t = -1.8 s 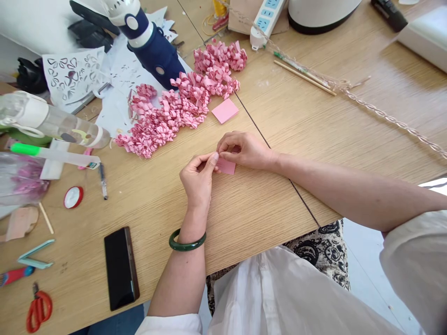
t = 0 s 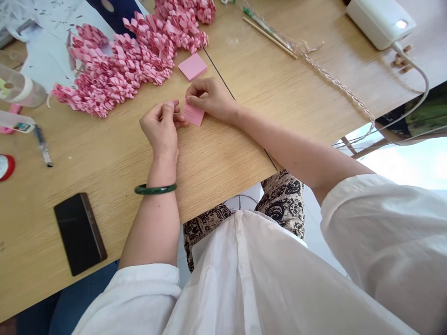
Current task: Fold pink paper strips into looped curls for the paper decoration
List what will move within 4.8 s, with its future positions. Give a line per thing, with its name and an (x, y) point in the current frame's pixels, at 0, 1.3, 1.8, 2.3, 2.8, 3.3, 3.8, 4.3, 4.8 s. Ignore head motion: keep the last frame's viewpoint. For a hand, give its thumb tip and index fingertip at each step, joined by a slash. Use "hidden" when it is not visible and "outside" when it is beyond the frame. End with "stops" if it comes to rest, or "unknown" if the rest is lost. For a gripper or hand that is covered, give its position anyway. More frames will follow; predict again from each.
small pink slit paper piece: (193, 113) (199, 98) (205, 92) (207, 93) (200, 97) (199, 101) (196, 105) (186, 115) (181, 116)
right hand: (180, 102)/(190, 104) (200, 84)/(199, 89) (207, 77)/(203, 82) (206, 79)/(205, 84) (196, 82)/(200, 87) (193, 84)/(198, 91) (191, 92)/(195, 98) (180, 102)/(184, 107) (173, 107)/(179, 113)

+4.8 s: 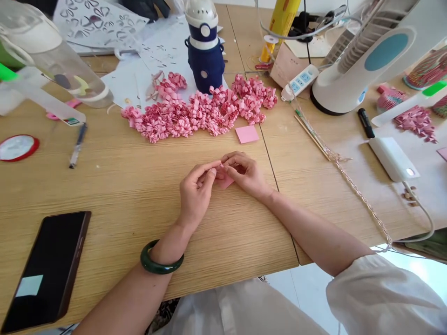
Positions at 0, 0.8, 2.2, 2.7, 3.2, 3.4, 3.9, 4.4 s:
left hand: (216, 168)/(220, 163) (220, 168)/(224, 170) (218, 169)/(221, 174) (217, 168)/(218, 172) stops

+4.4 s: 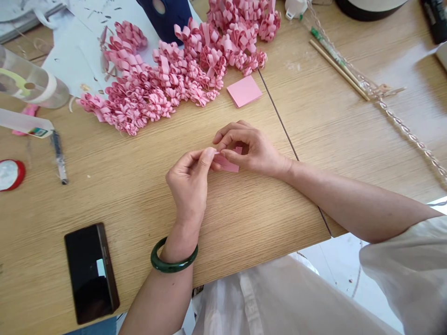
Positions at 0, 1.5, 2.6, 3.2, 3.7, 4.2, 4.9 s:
small pink slit paper piece: (228, 161) (229, 160) (229, 161) (227, 161) (227, 160) (228, 152) (214, 157)
left hand: (211, 147)/(215, 152) (218, 152)/(216, 153) (217, 153)/(217, 153) (215, 151)/(214, 153) (215, 151)/(214, 154) (192, 146)/(183, 128) (231, 157)/(209, 132)
right hand: (220, 152)/(222, 155) (221, 152)/(222, 153) (221, 152)/(222, 154) (222, 152)/(222, 156) (220, 153)/(220, 155) (217, 140)/(223, 143) (217, 151)/(222, 149)

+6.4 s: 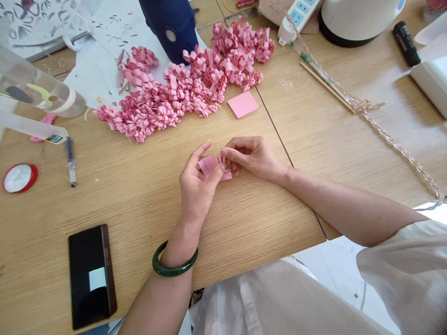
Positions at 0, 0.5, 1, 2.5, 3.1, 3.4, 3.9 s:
small pink slit paper piece: (214, 167) (214, 166) (214, 167) (224, 175) stops
left hand: (228, 161)/(212, 141) (229, 161)/(212, 141) (227, 161)/(212, 141) (219, 160)/(222, 156) (216, 156)/(220, 163) stops
right hand: (215, 153)/(225, 161) (214, 154)/(223, 159) (214, 152)/(224, 161) (218, 163)/(223, 166) stops

